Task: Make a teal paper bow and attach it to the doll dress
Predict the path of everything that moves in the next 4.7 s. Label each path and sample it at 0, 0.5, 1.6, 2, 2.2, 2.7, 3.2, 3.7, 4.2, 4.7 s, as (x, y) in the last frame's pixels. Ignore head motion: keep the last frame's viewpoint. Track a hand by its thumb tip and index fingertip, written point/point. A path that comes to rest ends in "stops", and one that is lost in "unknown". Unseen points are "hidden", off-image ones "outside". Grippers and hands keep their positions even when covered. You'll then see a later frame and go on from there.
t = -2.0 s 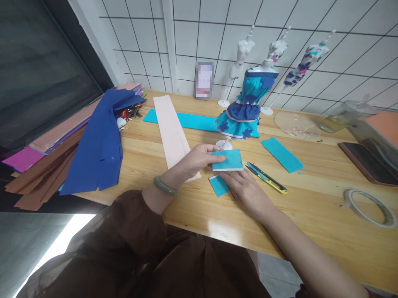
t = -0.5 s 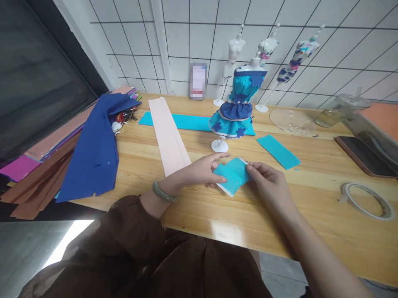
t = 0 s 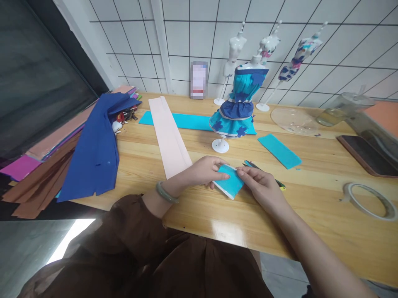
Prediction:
small teal paper piece with white taped edge: (229, 181) (228, 180) (227, 175) (230, 174) (231, 174) (232, 174) (230, 176) (230, 179) (230, 175) (230, 168)
small teal paper piece with white taped edge: (234, 175) (232, 175) (230, 170) (232, 170) (233, 170) (234, 171) (232, 174) (232, 175) (232, 171) (230, 165)
left hand: (232, 178)/(230, 168) (231, 172)/(225, 176) (232, 166)/(223, 172) (234, 169)/(226, 174) (234, 170)/(227, 175) (236, 170)/(234, 176) (233, 168)/(232, 174) (233, 172)/(229, 177) (235, 168)/(229, 174) (230, 161)/(229, 164)
right hand: (238, 172)/(233, 172) (237, 175)/(236, 167) (239, 173)/(240, 171) (242, 171)/(242, 171) (243, 171)/(243, 172) (244, 171)/(244, 172) (241, 174)/(240, 175) (241, 175)/(240, 175) (241, 173)/(244, 161) (242, 171)/(241, 164)

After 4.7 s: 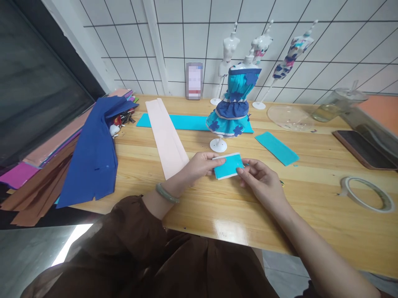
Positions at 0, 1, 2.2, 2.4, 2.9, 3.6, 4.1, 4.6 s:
small teal paper piece with white taped edge: (228, 167) (230, 168) (230, 170) (229, 170) (229, 171) (226, 173) stops
small teal paper piece with white taped edge: (228, 164) (229, 165) (229, 167) (229, 168) (229, 169) (228, 174) stops
left hand: (227, 160)/(227, 163) (231, 169)/(233, 168) (234, 165)/(234, 172) (233, 172)/(234, 169) (234, 172)/(232, 176) (230, 163)/(231, 170) (230, 164)/(230, 171) (231, 168)/(230, 173)
right hand: (240, 170)/(239, 163) (243, 168)/(241, 173) (241, 167)/(240, 172) (241, 168)/(240, 173) (240, 169)/(239, 172) (238, 171)/(236, 172) (238, 171)/(236, 174) (237, 172)/(234, 169)

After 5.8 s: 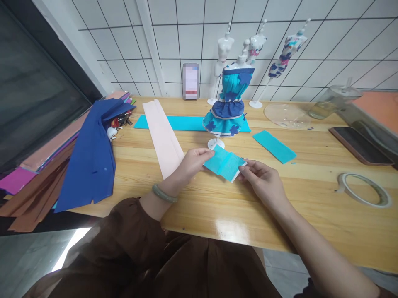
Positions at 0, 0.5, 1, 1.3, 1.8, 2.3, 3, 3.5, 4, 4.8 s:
small teal paper piece with white taped edge: (217, 161) (218, 163) (221, 168) (221, 168) (221, 168) (221, 170) (222, 167) (222, 167) (218, 160) (224, 169)
small teal paper piece with white taped edge: (232, 168) (230, 169) (228, 172) (228, 172) (228, 172) (228, 174) (229, 172) (229, 172) (228, 173) (223, 182)
left hand: (217, 152)/(219, 157) (220, 155)/(220, 159) (222, 158)/(223, 163) (222, 158)/(223, 163) (223, 159)/(224, 164) (223, 160)/(225, 164) (224, 158)/(225, 162) (224, 159)/(225, 163) (219, 153)/(221, 156) (227, 164)/(227, 164)
right hand: (239, 166)/(238, 166) (238, 168)/(236, 165) (235, 171)/(233, 167) (234, 172)/(232, 167) (238, 171)/(233, 164) (238, 169)/(233, 164) (239, 169)/(234, 162) (238, 170)/(232, 168) (238, 168)/(233, 169) (236, 171)/(236, 175)

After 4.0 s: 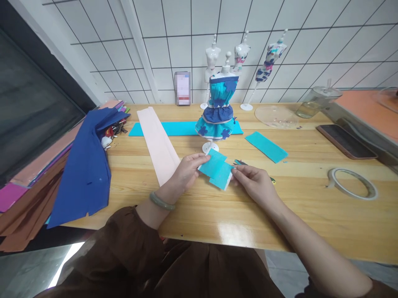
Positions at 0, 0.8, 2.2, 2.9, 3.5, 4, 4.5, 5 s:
small teal paper piece with white taped edge: (212, 164) (219, 172) (205, 161) (206, 163) (208, 165) stops
small teal paper piece with white taped edge: (223, 176) (218, 186) (207, 189) stops
teal thread snips: (240, 163) (240, 163) (227, 175) (231, 181) stops
left hand: (212, 157)/(215, 159) (221, 168)/(221, 167) (212, 157)/(213, 149) (210, 159)/(212, 153) (211, 161)/(213, 156) (213, 161)/(214, 154) (214, 161)/(215, 156) (216, 163)/(218, 161)
right hand: (232, 170)/(228, 172) (230, 173)/(230, 177) (229, 175)/(226, 183) (231, 175)/(223, 178) (231, 173)/(224, 180) (231, 173)/(231, 186) (231, 173)/(231, 185) (231, 173)/(229, 182)

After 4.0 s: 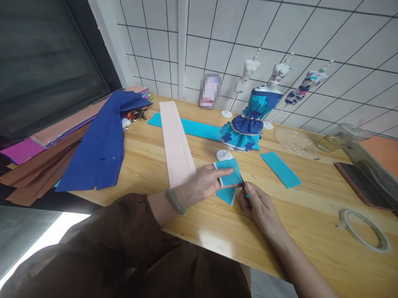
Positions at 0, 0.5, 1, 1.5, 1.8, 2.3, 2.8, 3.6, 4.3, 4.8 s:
small teal paper piece with white taped edge: (228, 173) (229, 173) (229, 173) (231, 177) (232, 177) (233, 180) (232, 180) (233, 181) (235, 186) (236, 187)
left hand: (233, 170)/(233, 163) (234, 170)/(234, 165) (235, 173)/(236, 170) (239, 175)/(241, 177) (241, 178)/(242, 177) (242, 179)/(245, 179) (242, 179)/(243, 182) (239, 175)/(244, 177) (249, 182)/(245, 186) (249, 183)/(246, 187)
right hand: (247, 185)/(242, 199) (246, 186)/(242, 198) (247, 186)/(240, 194) (248, 186)/(249, 205) (249, 184)/(239, 183) (249, 184)/(243, 194) (248, 184)/(243, 195) (247, 184)/(238, 185) (248, 184)/(238, 182) (249, 184)/(238, 181)

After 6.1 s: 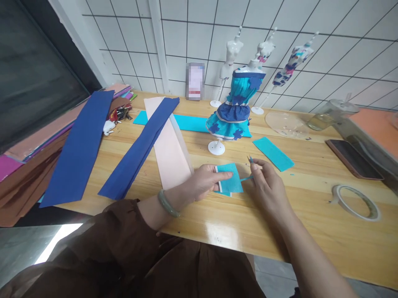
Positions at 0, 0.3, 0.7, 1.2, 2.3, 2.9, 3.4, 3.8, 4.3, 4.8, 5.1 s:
small teal paper piece with white taped edge: (229, 178) (214, 161) (214, 161) (223, 175) (226, 183) stops
small teal paper piece with white taped edge: (224, 193) (224, 193) (224, 193) (230, 189) (238, 188) stops
teal thread snips: (252, 165) (264, 170) (265, 166) stops
left hand: (237, 174)/(240, 177) (224, 161)/(222, 159) (222, 160)/(222, 160) (232, 175)/(229, 163) (236, 183)/(232, 169) (236, 185)/(232, 174) stops
right hand: (254, 166)/(250, 162) (260, 172)/(266, 168) (231, 176)/(230, 175) (237, 172)/(237, 171) (242, 174)/(241, 166) (242, 174)/(241, 165) (243, 174)/(241, 166) (243, 174)/(241, 170) (243, 174)/(240, 175) stops

